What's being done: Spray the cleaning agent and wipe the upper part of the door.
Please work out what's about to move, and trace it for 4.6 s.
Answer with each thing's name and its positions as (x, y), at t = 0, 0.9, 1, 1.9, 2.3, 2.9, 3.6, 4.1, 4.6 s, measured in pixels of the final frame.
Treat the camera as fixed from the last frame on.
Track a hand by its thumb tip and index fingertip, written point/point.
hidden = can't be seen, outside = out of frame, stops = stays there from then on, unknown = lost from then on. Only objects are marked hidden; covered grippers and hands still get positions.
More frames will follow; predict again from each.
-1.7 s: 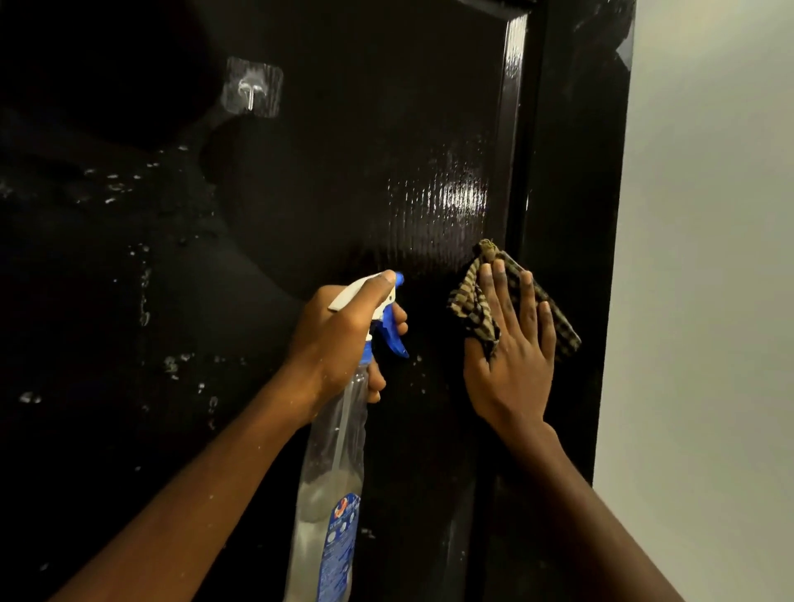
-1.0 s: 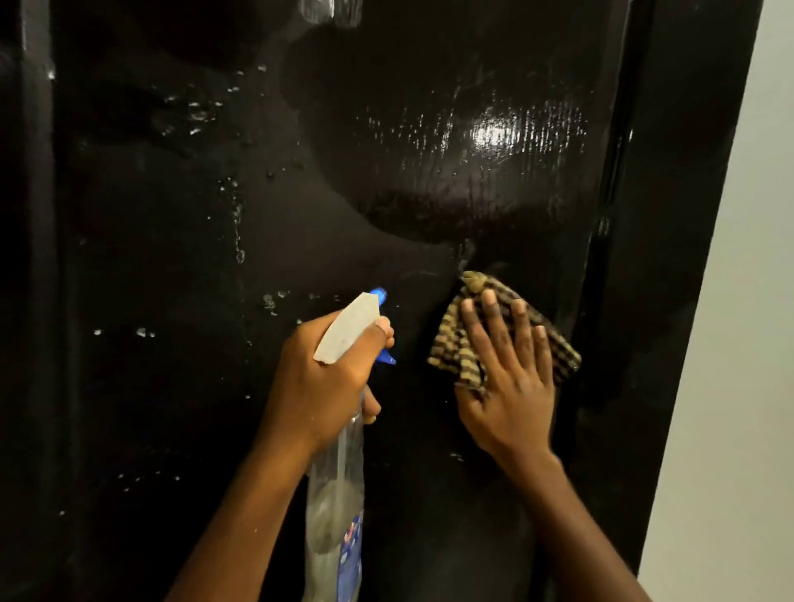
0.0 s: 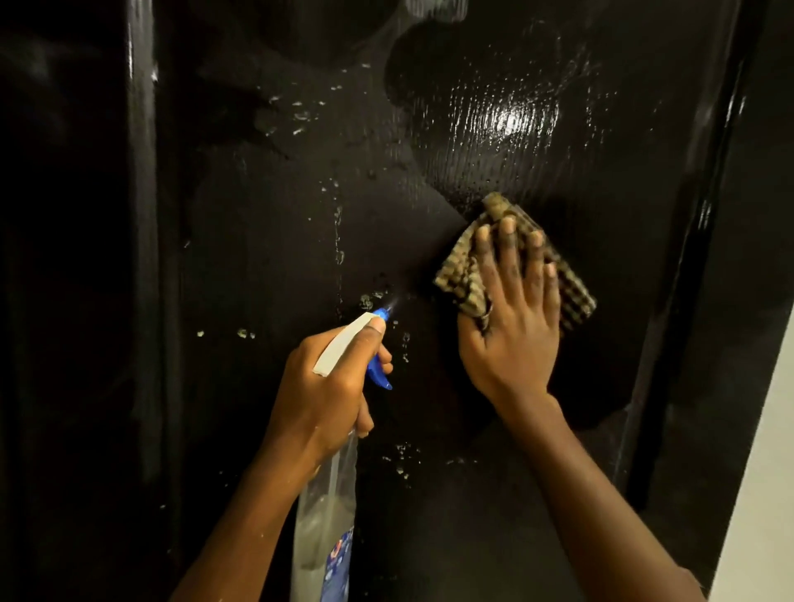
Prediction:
clear spray bottle with blue and white trigger: (330, 478) (290, 456) (282, 452) (208, 453) (160, 446) (156, 408) (93, 377) (44, 377) outside
checkered cleaning cloth: (512, 267) (516, 320) (527, 264) (451, 203) (450, 308) (434, 284) (321, 197) (283, 81) (277, 1)
left hand: (374, 319)/(389, 364) (333, 297)/(354, 343) (322, 294)/(344, 339) (259, 284)/(285, 338) (201, 278)/(239, 325) (197, 242)/(234, 293) (111, 197)/(164, 245) (64, 196)/(123, 246) (28, 195)/(83, 251)
right hand: (466, 297)/(489, 234) (471, 348)/(489, 286) (479, 286)/(512, 224) (397, 234)/(428, 162) (410, 344)/(419, 278) (392, 319)/(407, 255) (292, 250)/(282, 177) (239, 131)/(247, 46) (234, 48)/outside

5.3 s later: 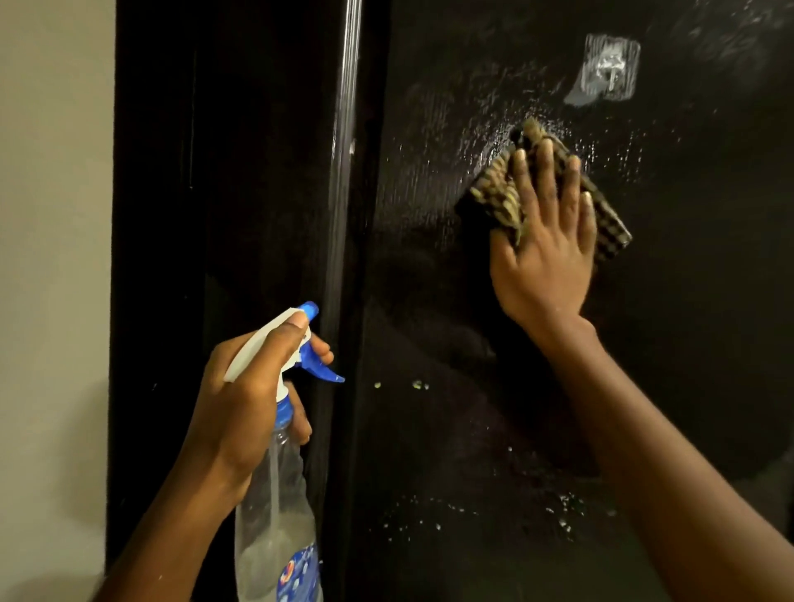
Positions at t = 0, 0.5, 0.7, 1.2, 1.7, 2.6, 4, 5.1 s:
clear spray bottle with blue and white trigger: (275, 478) (300, 504) (332, 513) (482, 517) (753, 552) outside outside outside
checkered cleaning cloth: (547, 199) (588, 324) (593, 263) (643, 350) outside outside outside outside
left hand: (294, 319)/(331, 354) (317, 338)/(348, 377) (354, 352)/(379, 387) (502, 359)/(513, 400) (736, 383)/(746, 427) outside outside outside
right hand: (498, 221)/(523, 155) (547, 356)/(557, 293) (542, 285)/(576, 222) (606, 383)/(607, 321) (769, 353)/(786, 297) (791, 348)/outside outside outside/(793, 538)

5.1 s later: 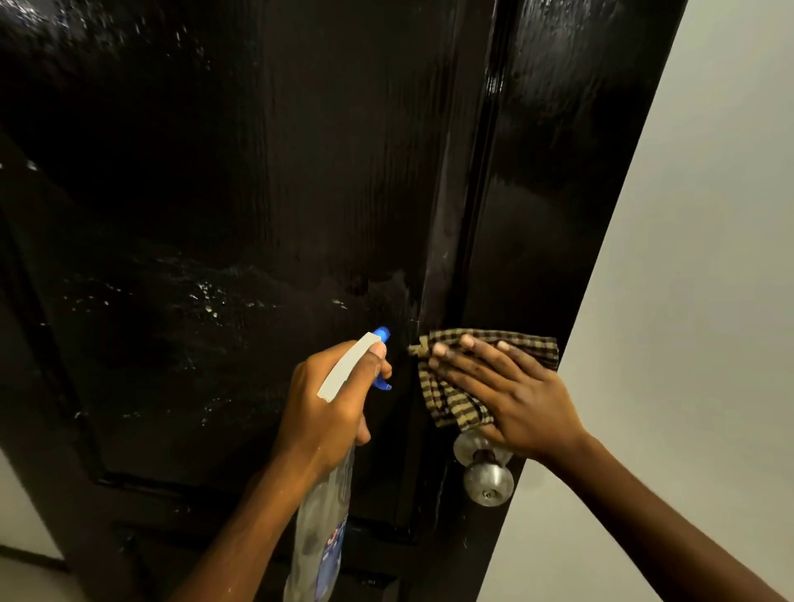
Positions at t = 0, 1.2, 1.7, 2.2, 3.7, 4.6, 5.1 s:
clear spray bottle with blue and white trigger: (329, 478) (289, 509) (222, 502) (178, 469) (108, 431) (33, 416) (46, 419)
checkered cleaning cloth: (478, 372) (479, 351) (371, 344) (375, 274) (323, 350) (315, 305) (295, 341)
left hand: (374, 347)/(389, 372) (355, 358)/(368, 388) (265, 357)/(287, 379) (226, 336)/(250, 362) (157, 310)/(184, 338) (99, 308)/(123, 332) (115, 309)/(137, 337)
right hand: (462, 403)/(442, 347) (457, 379)/(441, 324) (346, 378)/(338, 323) (336, 301)/(351, 239) (297, 369)/(298, 318) (293, 318)/(311, 263) (281, 359)/(277, 306)

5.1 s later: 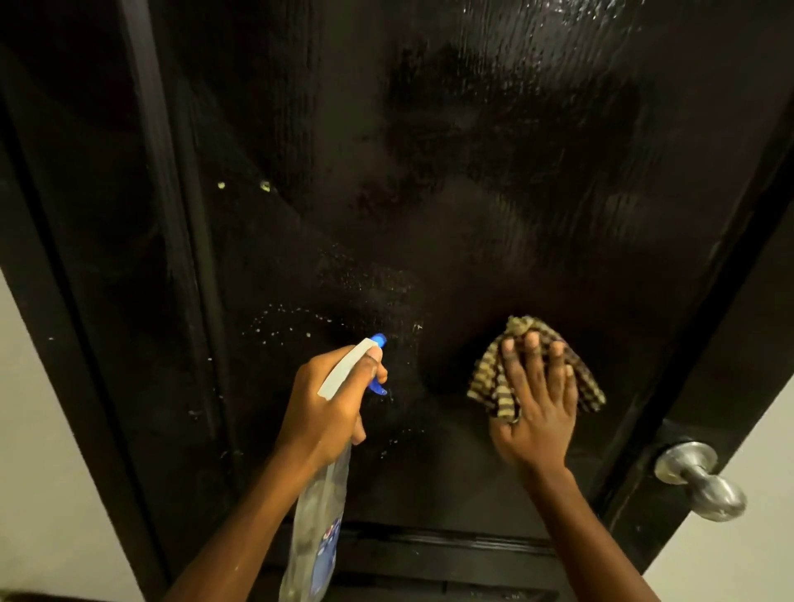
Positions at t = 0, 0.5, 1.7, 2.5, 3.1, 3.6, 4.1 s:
clear spray bottle with blue and white trigger: (326, 478) (270, 460) (158, 454) (125, 443) (59, 420) (22, 359) outside
checkered cleaning cloth: (532, 370) (404, 369) (329, 306) (366, 355) (262, 223) (261, 80) (231, 201)
left hand: (372, 348)/(385, 376) (294, 333)/(317, 359) (201, 317)/(232, 345) (180, 298)/(215, 328) (71, 241)/(136, 288) (59, 204)/(119, 254) (17, 181)/(82, 231)
right hand: (499, 387)/(514, 334) (376, 395)/(371, 343) (297, 338)/(301, 280) (339, 372)/(338, 323) (230, 267)/(220, 198) (224, 126)/(234, 37) (191, 231)/(198, 169)

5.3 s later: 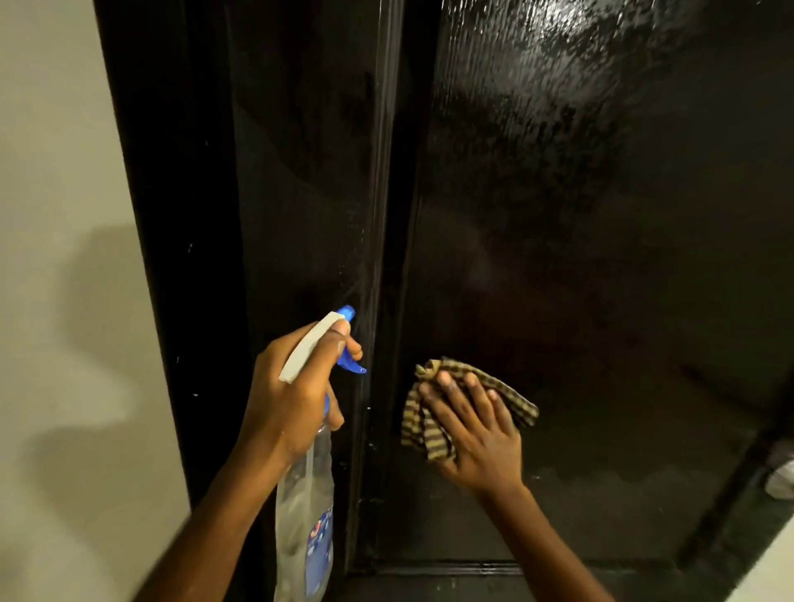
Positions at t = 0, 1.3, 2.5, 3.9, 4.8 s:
clear spray bottle with blue and white trigger: (306, 469) (161, 479) (112, 483) (64, 480) (190, 491)
checkered cleaning cloth: (462, 408) (323, 208) (346, 250) (261, 82) (376, 346)
left hand: (338, 323)/(359, 351) (176, 315)/(218, 349) (136, 298)/(191, 334) (88, 292)/(137, 329) (209, 336)/(244, 364)
right hand: (427, 430)/(430, 376) (284, 251)/(283, 179) (317, 292)/(301, 221) (218, 129)/(204, 35) (340, 376)/(364, 310)

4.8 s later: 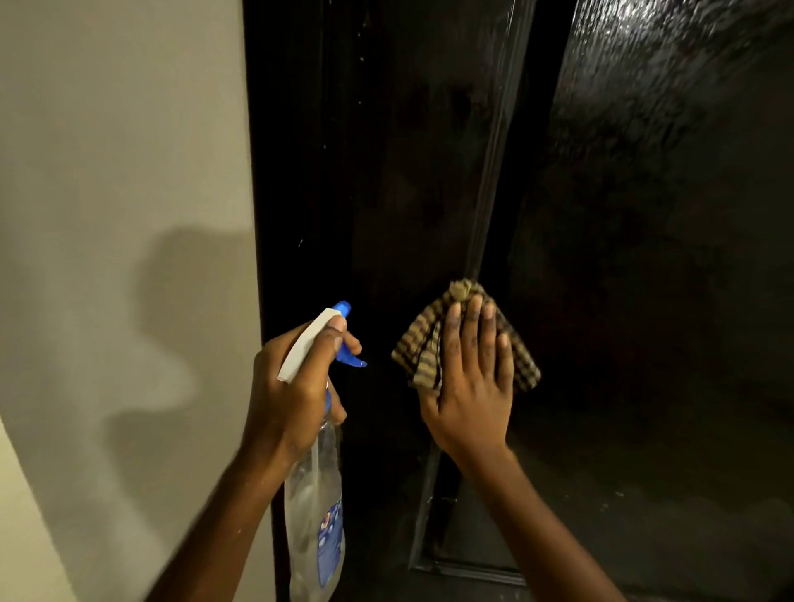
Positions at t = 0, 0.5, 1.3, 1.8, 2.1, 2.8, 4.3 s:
clear spray bottle with blue and white trigger: (314, 459) (317, 507) (270, 543) (263, 539) (241, 537) (272, 545) (302, 556)
checkered cleaning cloth: (465, 341) (472, 362) (408, 337) (435, 352) (366, 445) (431, 444) (462, 481)
left hand: (332, 319)/(355, 348) (334, 367)/(356, 385) (288, 417)/(310, 425) (283, 415)/(306, 426) (252, 417)/(279, 424) (294, 423)/(317, 433) (325, 435)/(347, 442)
right hand: (426, 369)/(457, 305) (448, 387)/(463, 326) (368, 366)/(382, 311) (401, 374)/(416, 322) (357, 476)/(336, 421) (401, 458)/(440, 408) (442, 523)/(445, 451)

